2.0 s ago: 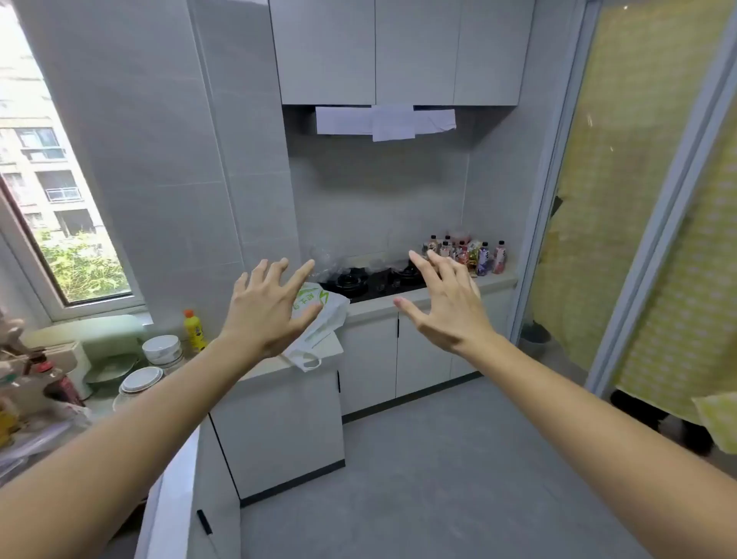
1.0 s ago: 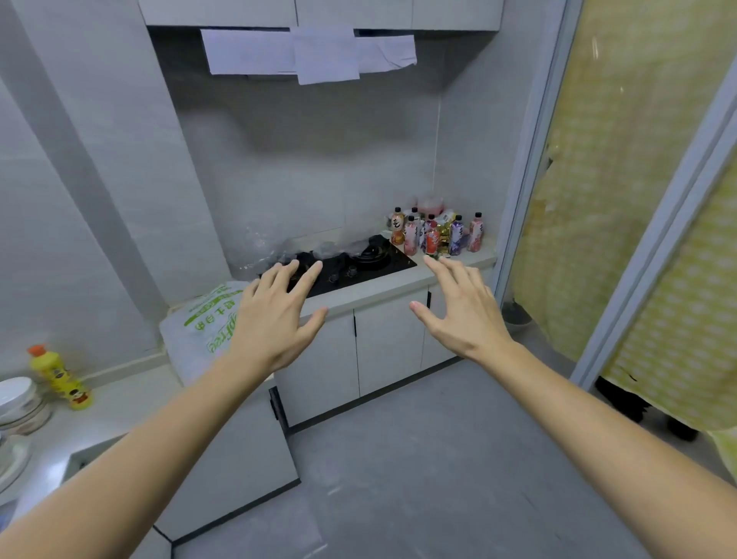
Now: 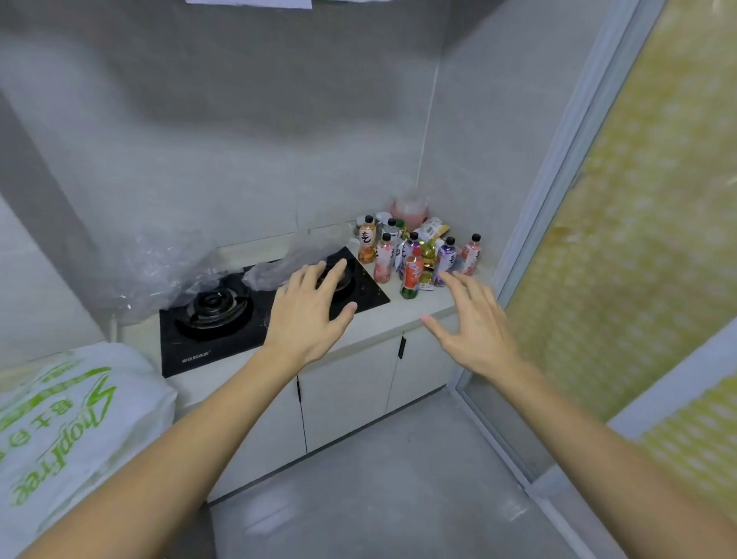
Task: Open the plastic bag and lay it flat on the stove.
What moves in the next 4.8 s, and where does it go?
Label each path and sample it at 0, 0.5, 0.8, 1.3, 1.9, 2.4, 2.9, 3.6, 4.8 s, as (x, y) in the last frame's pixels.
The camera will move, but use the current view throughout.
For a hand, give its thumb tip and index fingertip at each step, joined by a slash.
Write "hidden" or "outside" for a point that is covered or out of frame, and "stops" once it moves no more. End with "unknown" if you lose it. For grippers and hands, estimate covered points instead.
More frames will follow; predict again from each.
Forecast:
translucent plastic bag with red print: (288, 263) (288, 263) (288, 263) (288, 263) (288, 276) (292, 284) (301, 291) (310, 300) (351, 328)
left hand: (350, 302)/(339, 263) (381, 252)/(371, 229) (387, 238)/(374, 220) (347, 237)/(334, 226) (315, 254)/(307, 243) (304, 265)/(301, 261) (322, 256)/(314, 256) (318, 246)/(314, 233) (332, 289)/(326, 294)
right hand: (423, 311)/(443, 268) (430, 257)/(442, 232) (430, 241)/(433, 220) (372, 235)/(373, 217) (334, 246)/(337, 235) (337, 255)/(338, 256) (348, 262)/(348, 263) (344, 267)/(342, 264) (382, 267)/(377, 275)

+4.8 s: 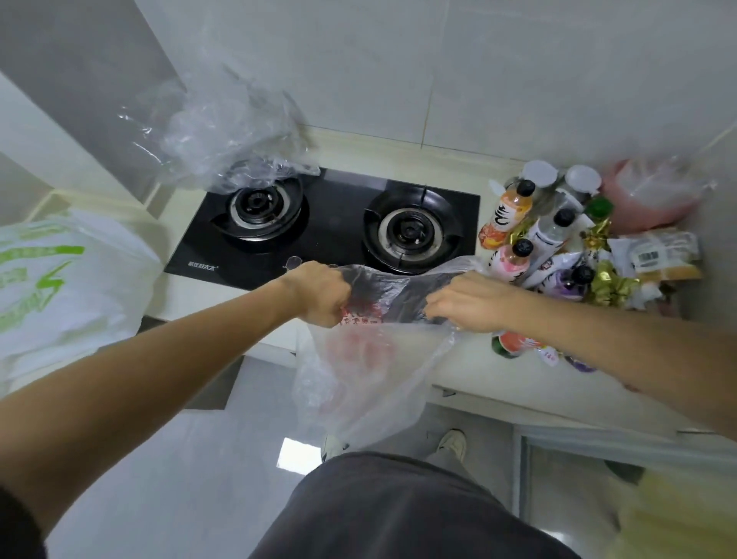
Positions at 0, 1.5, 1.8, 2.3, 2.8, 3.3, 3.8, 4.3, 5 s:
translucent plastic bag with red print: (374, 346) (378, 334) (373, 338) (373, 329) (386, 318) (390, 327) (396, 306) (394, 314) (397, 325)
left hand: (339, 307)/(326, 308) (340, 342)/(362, 310) (346, 345)/(355, 337) (347, 284)/(326, 299) (332, 333)/(363, 261) (326, 340)/(346, 294) (342, 339)/(363, 282) (337, 328)/(332, 307) (340, 353)/(353, 301)
right hand: (459, 309)/(443, 314) (429, 354)/(411, 324) (414, 361)/(393, 322) (435, 311)/(452, 316) (444, 343)/(424, 281) (442, 336)/(470, 332) (437, 354)/(426, 297) (437, 331)/(447, 336) (441, 374)/(433, 312)

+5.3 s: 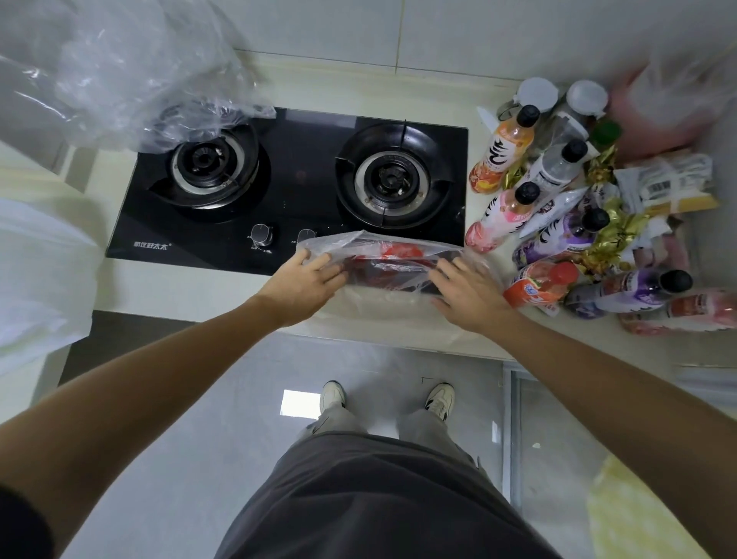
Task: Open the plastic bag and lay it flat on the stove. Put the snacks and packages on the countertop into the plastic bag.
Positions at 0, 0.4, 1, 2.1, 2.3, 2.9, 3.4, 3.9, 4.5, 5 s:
large gold foil snack packet: (617, 233) (617, 233) (617, 233) (617, 233) (617, 233) (631, 228) (666, 205) (613, 131) (373, 272) (375, 253)
white and yellow snack pouch: (670, 186) (670, 186) (670, 186) (670, 186) (670, 186) (666, 176) (689, 167) (708, 83) (426, 285) (421, 269)
left hand: (323, 294)/(339, 268) (325, 318)/(342, 253) (356, 293)/(345, 257) (632, 204)/(612, 167) (680, 219)/(652, 185) (629, 248)/(618, 216) (660, 223)/(662, 193) (622, 172)/(621, 126) (378, 300)/(371, 270) (383, 286)/(379, 247)
right hand: (431, 299)/(434, 276) (429, 333)/(433, 262) (422, 317)/(416, 259) (671, 209)/(692, 174) (686, 223)/(702, 189) (681, 199)/(676, 185) (711, 187)/(711, 176) (732, 102)/outside (436, 297)/(437, 291) (441, 291)/(439, 270)

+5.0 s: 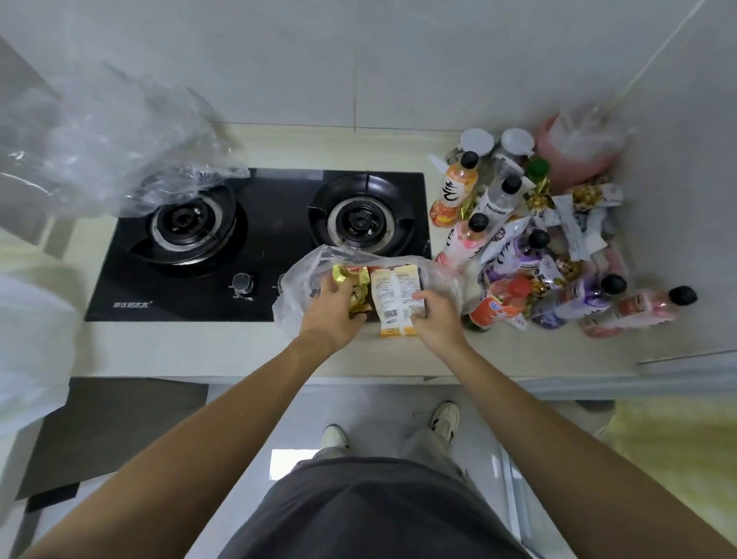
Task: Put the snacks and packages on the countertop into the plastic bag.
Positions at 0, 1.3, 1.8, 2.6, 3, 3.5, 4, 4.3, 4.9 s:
white and yellow snack pouch: (396, 300) (413, 301) stops
short white stick packet: (570, 226) (569, 205) (557, 215) (379, 234) (354, 289) hidden hidden hidden hidden
long white snack packet: (595, 231) (606, 222) (610, 215) (471, 198) (381, 300) (391, 311) stops
yellow and white printed snack packet: hidden (564, 196) (564, 196) hidden hidden hidden hidden hidden (547, 216)
white packet with dark red logo: hidden hidden hidden (574, 218) (574, 218) (574, 218) (574, 218) (574, 218) (563, 230)
left hand: (363, 318)/(355, 282) (601, 227)/(586, 211) (595, 234)/(582, 222) (403, 257)/(400, 250) (363, 316)/(356, 300) (410, 268)/(410, 241) (572, 192)/(573, 164) (567, 215)/(555, 190) (574, 230)/(555, 197)
right hand: (417, 317)/(412, 298) (605, 237)/(599, 219) (597, 239)/(590, 230) (466, 222)/(463, 209) (381, 316)/(376, 304) (438, 254)/(432, 231) (607, 206)/(603, 183) (579, 231)/(581, 216) (569, 240)/(570, 213)

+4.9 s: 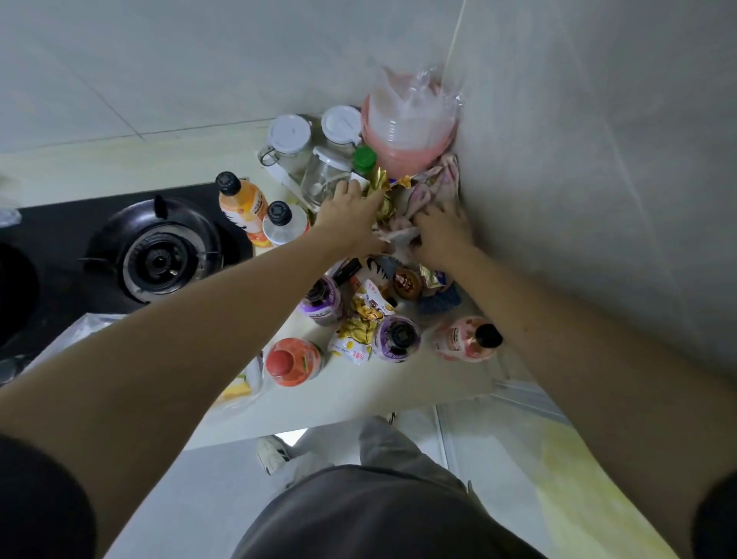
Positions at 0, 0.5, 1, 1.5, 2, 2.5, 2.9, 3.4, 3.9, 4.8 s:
yellow and white printed snack packet: (374, 225) (355, 210) (137, 278) (152, 382) stops
white packet with dark red logo: (401, 236) (406, 186) (203, 229) (201, 368) (194, 360) stops
small brown wrapped snack: (405, 282) (405, 282) (405, 282) (405, 282) (405, 282) (405, 282) (409, 280) (416, 278) (381, 208) (119, 358)
small blue and white snack packet: (432, 278) (432, 278) (432, 278) (432, 278) (432, 278) (432, 278) (432, 278) (435, 274) (407, 187) (123, 375)
left hand: (392, 247)/(374, 202) (358, 234)/(344, 179) (131, 316)/(101, 256) (146, 408)/(127, 368) (157, 382)/(143, 331) (327, 255)/(326, 198) (412, 276)/(408, 236) (428, 291)/(414, 259) (377, 236)/(368, 192) (102, 397)/(89, 361)
right hand: (408, 248)/(412, 210) (411, 207)/(416, 207) (174, 240)/(188, 232) (186, 378)/(203, 385) (175, 346)/(177, 344) (392, 232)/(400, 191) (427, 248)/(441, 212) (445, 264)/(440, 250) (412, 194)/(409, 190) (145, 370)/(146, 349)

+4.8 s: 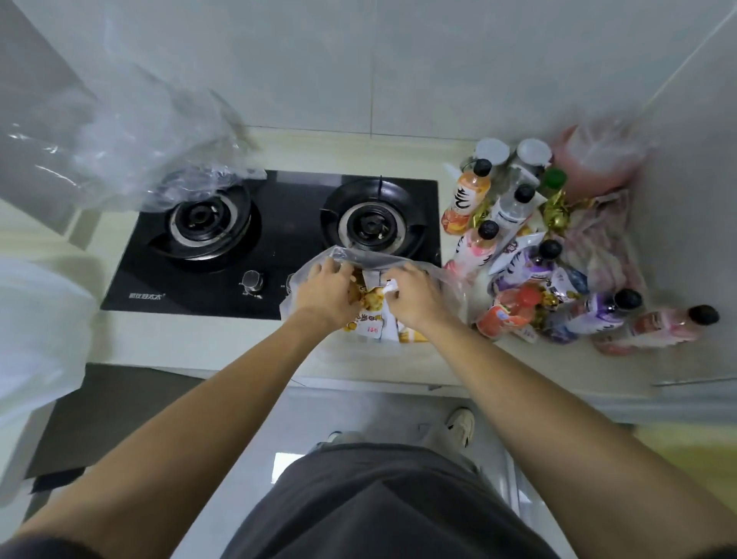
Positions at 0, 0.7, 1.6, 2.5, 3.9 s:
small blue and white snack packet: (389, 286) hidden hidden (413, 275) hidden
small gold foil snack packet: (556, 213) hidden (568, 196) (578, 144) (345, 330)
small orange and white snack packet: hidden hidden (583, 203) (619, 144) (415, 294)
left hand: (360, 303)/(348, 275) (509, 205)/(509, 178) (574, 227)/(571, 206) (561, 171)/(569, 154) (439, 244)/(439, 219)
right hand: (389, 292)/(385, 278) (560, 197)/(557, 185) (595, 214)/(586, 210) (624, 154)/(621, 141) (481, 233)/(476, 221)

